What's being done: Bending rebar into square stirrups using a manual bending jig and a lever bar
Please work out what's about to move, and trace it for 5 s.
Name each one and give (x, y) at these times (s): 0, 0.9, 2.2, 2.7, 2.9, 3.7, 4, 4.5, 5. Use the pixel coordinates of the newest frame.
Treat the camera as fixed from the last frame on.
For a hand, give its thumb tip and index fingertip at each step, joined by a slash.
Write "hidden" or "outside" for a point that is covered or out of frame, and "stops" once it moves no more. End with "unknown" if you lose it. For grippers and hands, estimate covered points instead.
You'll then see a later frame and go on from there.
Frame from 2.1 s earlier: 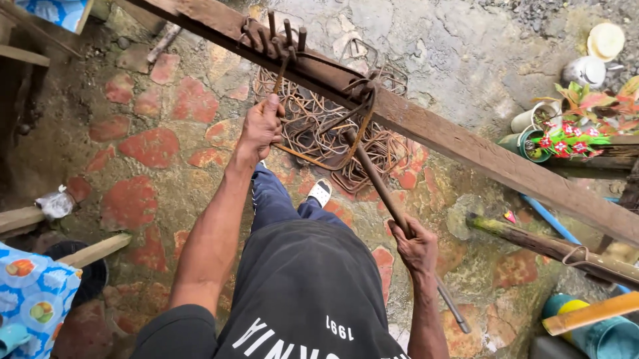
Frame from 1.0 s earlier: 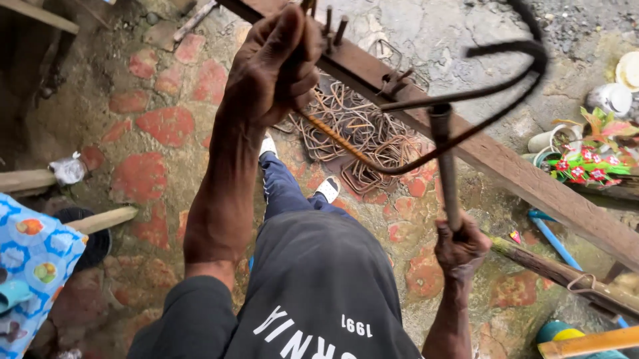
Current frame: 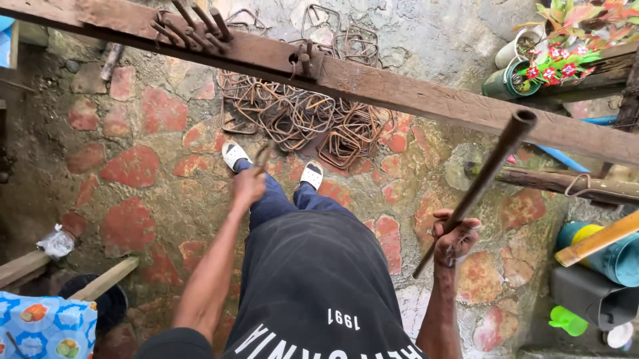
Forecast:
metal lever pipe: (469, 199) (448, 181) (334, 44) (300, 164) (334, 187) (228, 178) (201, 179) (180, 169) (166, 137)
left hand: (265, 175)/(264, 171) (231, 225)/(227, 229) (154, 15)/outside (155, 26)/outside (146, 29)/outside (171, 39)/outside (173, 57)/outside (176, 44)/outside (171, 50)/outside
right hand: (478, 221)/(434, 212) (460, 202)/(424, 212) (326, 175)/(350, 135) (278, 221)/(300, 203) (302, 232)/(324, 220) (232, 156)/(233, 163) (224, 173)/(219, 163) (216, 158)/(204, 159) (203, 141)/(196, 137)

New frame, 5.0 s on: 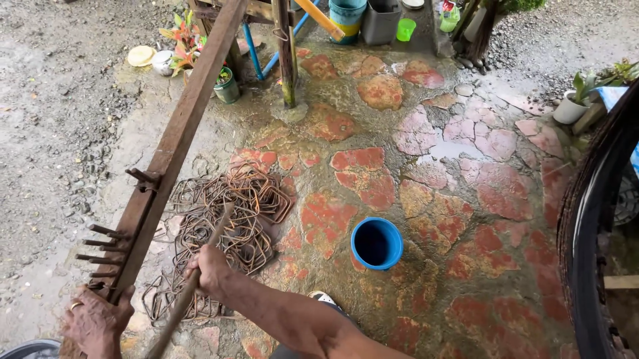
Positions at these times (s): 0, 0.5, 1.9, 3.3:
metal lever pipe: (193, 279) (182, 268) (179, 264) (235, 258)
left hand: (132, 286)/(76, 287) (131, 288)/(77, 287) (132, 286)/(89, 292) (138, 295)/(93, 289)
right hand: (199, 250)/(194, 252) (186, 236)/(181, 240) (194, 247)/(195, 246) (218, 248)/(225, 244)

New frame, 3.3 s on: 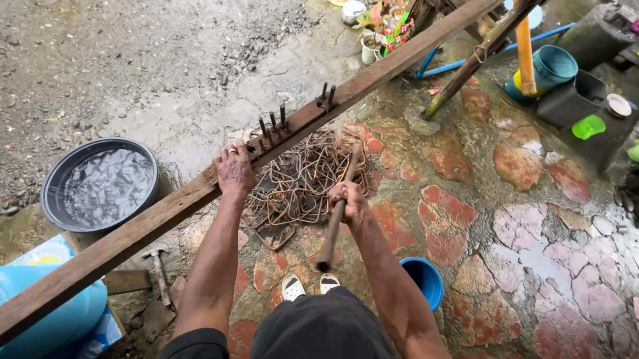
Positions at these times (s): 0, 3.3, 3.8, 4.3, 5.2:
metal lever pipe: (340, 202) hidden hidden (318, 90) hidden
left hand: (258, 172)/(239, 144) (262, 165)/(244, 134) (260, 168)/(240, 138) (170, 220)/(141, 197) (178, 224)/(154, 207)

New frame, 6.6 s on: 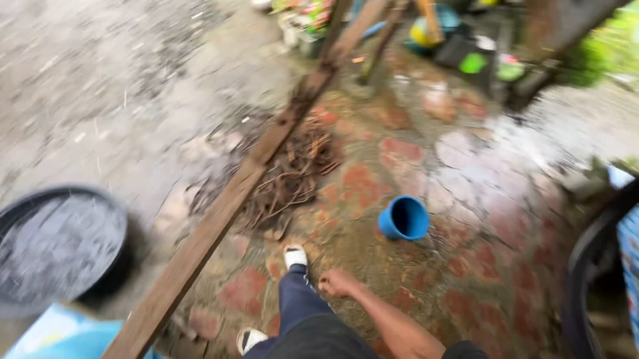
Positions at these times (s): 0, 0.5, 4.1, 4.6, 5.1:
metal lever pipe: (336, 22) (336, 22) hidden outside outside
right hand: (322, 285)/(320, 288) (337, 311)/(337, 311) unknown

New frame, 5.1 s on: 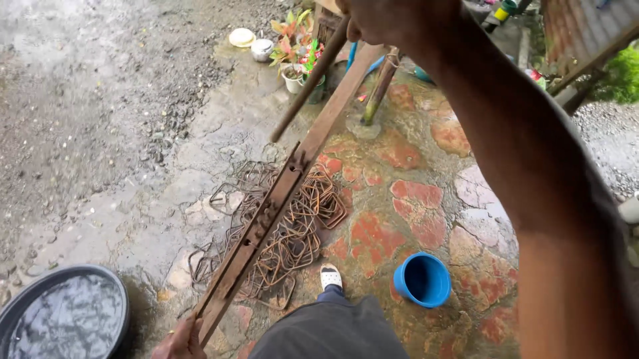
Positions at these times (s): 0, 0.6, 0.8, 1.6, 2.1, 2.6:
metal lever pipe: (324, 62) (386, 115) (392, 131) (369, 170) (361, 169) (359, 165)
straight rebar rod: (225, 269) (218, 270) (216, 273) (211, 316) (215, 307) (211, 300)
left hand: (198, 320)/(193, 316) (201, 307)/(199, 299) (205, 300)/(200, 298) (224, 288)/(223, 291) (233, 281)/(226, 281) (225, 282)/(223, 284)
right hand: (370, 33)/(362, 19) (384, 114)/(385, 107) (391, 131)/(390, 121) (391, 181)/(388, 174) (383, 188)/(386, 182) (390, 175)/(386, 183)

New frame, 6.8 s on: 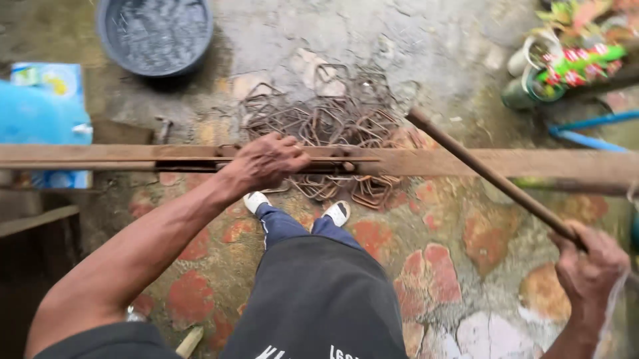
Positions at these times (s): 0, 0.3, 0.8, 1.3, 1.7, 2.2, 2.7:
metal lever pipe: (514, 191) (522, 200) (532, 196) (543, 178) (541, 173) (546, 169) (555, 169)
straight rebar rod: (190, 160) (206, 156) (207, 155) (209, 153) (207, 156) (208, 155) (214, 154)
left hand: (290, 161)/(297, 161) (287, 159)/(293, 157) (292, 152)/(291, 157) (299, 151)/(304, 147) (306, 155)/(313, 149) (313, 158)/(318, 150) (307, 161)/(317, 150)
right hand: (552, 232)/(562, 226) (558, 228)/(561, 223) (556, 210)/(550, 201) (581, 190)/(572, 179) (594, 197)/(580, 176) (587, 178)/(581, 167) (575, 177)/(566, 165)

